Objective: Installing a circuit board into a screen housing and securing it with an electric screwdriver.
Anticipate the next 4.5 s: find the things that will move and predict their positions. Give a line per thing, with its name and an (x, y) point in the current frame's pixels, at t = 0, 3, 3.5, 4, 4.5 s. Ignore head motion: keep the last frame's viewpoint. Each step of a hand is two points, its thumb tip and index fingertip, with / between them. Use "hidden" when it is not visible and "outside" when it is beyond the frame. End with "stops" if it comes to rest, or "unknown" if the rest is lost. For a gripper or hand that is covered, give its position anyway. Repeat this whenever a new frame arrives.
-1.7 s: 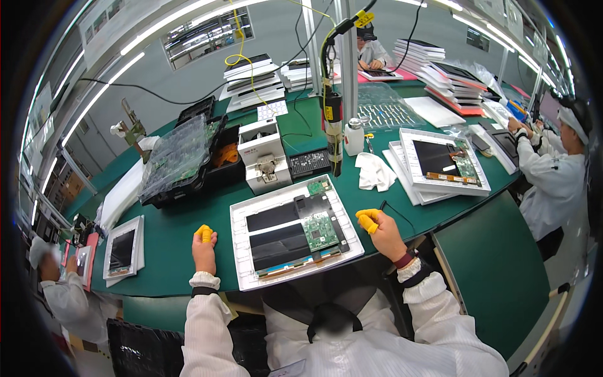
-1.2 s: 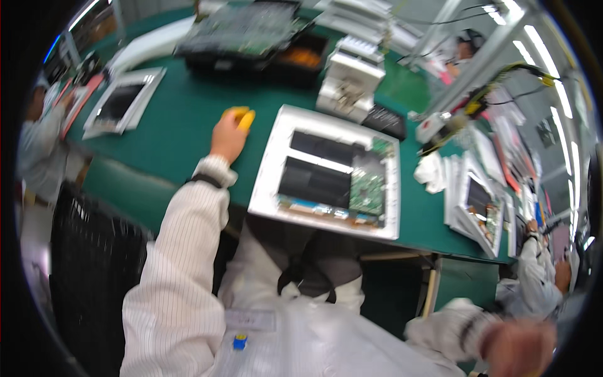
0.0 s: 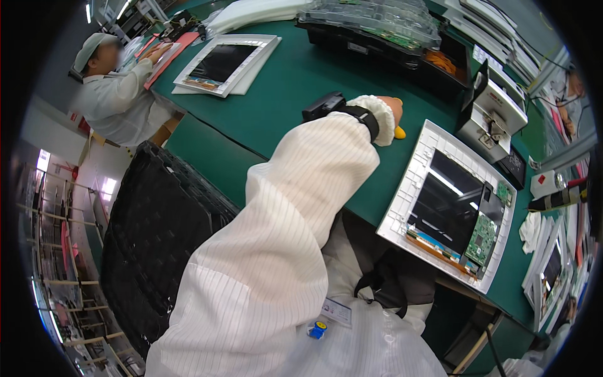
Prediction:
black and red electric screwdriver: (563, 198) (576, 171) (571, 151) (568, 153) (563, 153)
left hand: (384, 128)/(386, 116) (370, 128)/(373, 117) (369, 133)/(373, 119) (375, 137)/(373, 119) (375, 136)/(370, 119)
right hand: (344, 123)/(346, 117) (561, 162)/(559, 148) (570, 147)/(562, 135) (559, 144)/(556, 137) (553, 146)/(550, 136)

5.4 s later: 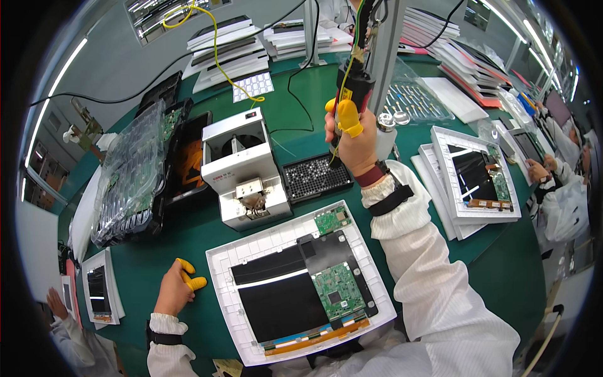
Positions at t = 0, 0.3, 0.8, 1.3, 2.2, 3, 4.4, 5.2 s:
black and red electric screwdriver: (350, 104) (350, 110) (369, 103) (389, 99) (392, 89) (399, 91) (310, 176) (306, 183)
left hand: (198, 285)/(190, 274) (196, 288)/(190, 277) (199, 281)/(189, 275) (292, 233)/(286, 226) (328, 186)/(327, 178) (328, 226)/(323, 218) (342, 287)/(324, 272) unknown
right hand: (336, 108)/(332, 108) (340, 108)/(330, 107) (363, 96)/(345, 95) (414, 88)/(353, 87) (389, 92)/(367, 89) (400, 82)/(368, 87) (329, 189)/(275, 190) (280, 209)/(274, 203)

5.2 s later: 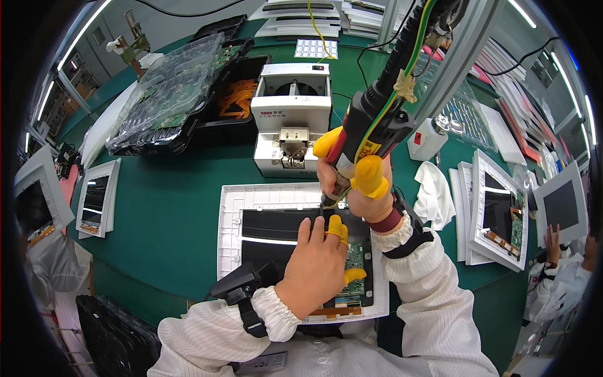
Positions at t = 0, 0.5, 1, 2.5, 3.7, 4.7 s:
black and red electric screwdriver: (363, 143) (362, 145) (356, 141) (354, 124) (338, 134) (415, 105)
right hand: (329, 159)/(322, 152) (341, 170)/(322, 146) (321, 160)/(322, 155) (359, 135)/(328, 144) (320, 157)/(318, 150) (399, 109)/(382, 101)

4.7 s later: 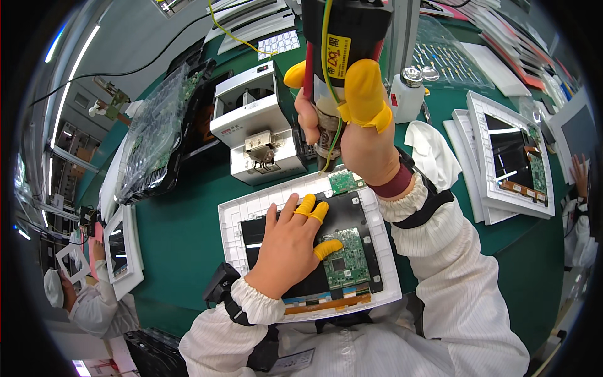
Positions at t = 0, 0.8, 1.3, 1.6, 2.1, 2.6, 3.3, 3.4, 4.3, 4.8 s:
black and red electric screwdriver: (339, 71) (257, 72) (207, 94) (205, 90) (416, 119) (392, 139) (394, 140) (393, 140) (386, 140) (379, 144)
left hand: (325, 245)/(318, 213) (342, 262)/(341, 235) (339, 256)/(338, 229) (339, 253)/(339, 233) (350, 254)/(346, 222) stops
right hand: (319, 85)/(303, 83) (235, 80)/(227, 82) (192, 113)/(195, 111) (191, 108)/(194, 114) (387, 122)/(359, 114) (368, 151)/(352, 139) (362, 151)/(349, 140) (361, 151)/(349, 140) (357, 155)/(347, 142) (355, 163)/(346, 149)

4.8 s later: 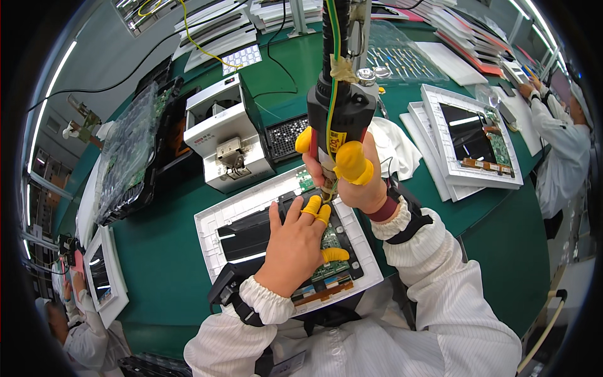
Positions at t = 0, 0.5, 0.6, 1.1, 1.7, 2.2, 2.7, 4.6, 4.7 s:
black and red electric screwdriver: (336, 134) (328, 127) (327, 127) (331, 131) (318, 66) (193, 95) (197, 92) (389, 199) (390, 199)
left hand: (323, 250)/(318, 222) (322, 251)/(318, 217) (321, 251)/(318, 217) (320, 251)/(319, 216) (326, 245)/(322, 217) (326, 233)/(324, 211) (325, 237)/(325, 214) (338, 283)/(337, 263) (338, 283)/(337, 263)
right hand: (316, 152)/(307, 142) (334, 136)/(305, 138) (326, 141)/(305, 141) (316, 148)/(305, 141) (303, 67)/(273, 69) (177, 109)/(177, 110) (183, 100)/(181, 112) (345, 228)/(346, 205) (344, 230)/(347, 206)

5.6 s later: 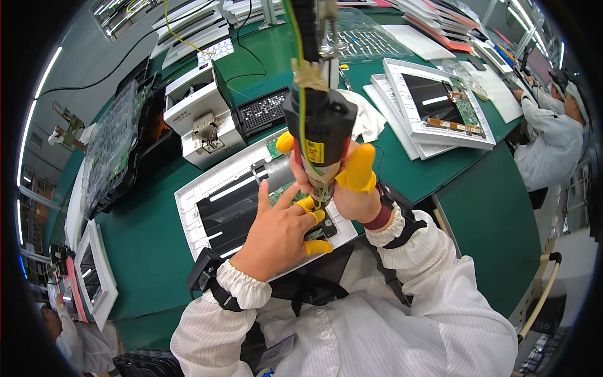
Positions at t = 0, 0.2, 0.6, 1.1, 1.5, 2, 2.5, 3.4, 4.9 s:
black and red electric screwdriver: (319, 141) (321, 139) (331, 148) (341, 152) (371, 81) (352, 130) (347, 135) (342, 145) (177, 70)
left hand: (312, 246)/(310, 226) (313, 244)/(310, 227) (311, 245)/(312, 225) (319, 246)/(310, 226) (321, 243)/(313, 226) (319, 240)/(316, 223) (316, 241)/(313, 226) (319, 242)/(313, 225) (327, 243)/(324, 220)
right hand: (356, 159)/(297, 147) (364, 151)/(293, 148) (308, 173)/(298, 140) (300, 182)/(302, 145) (364, 84)/(320, 82) (403, 127)/(308, 128) (398, 137)/(311, 133) (304, 174)/(307, 143) (164, 85)/(163, 82)

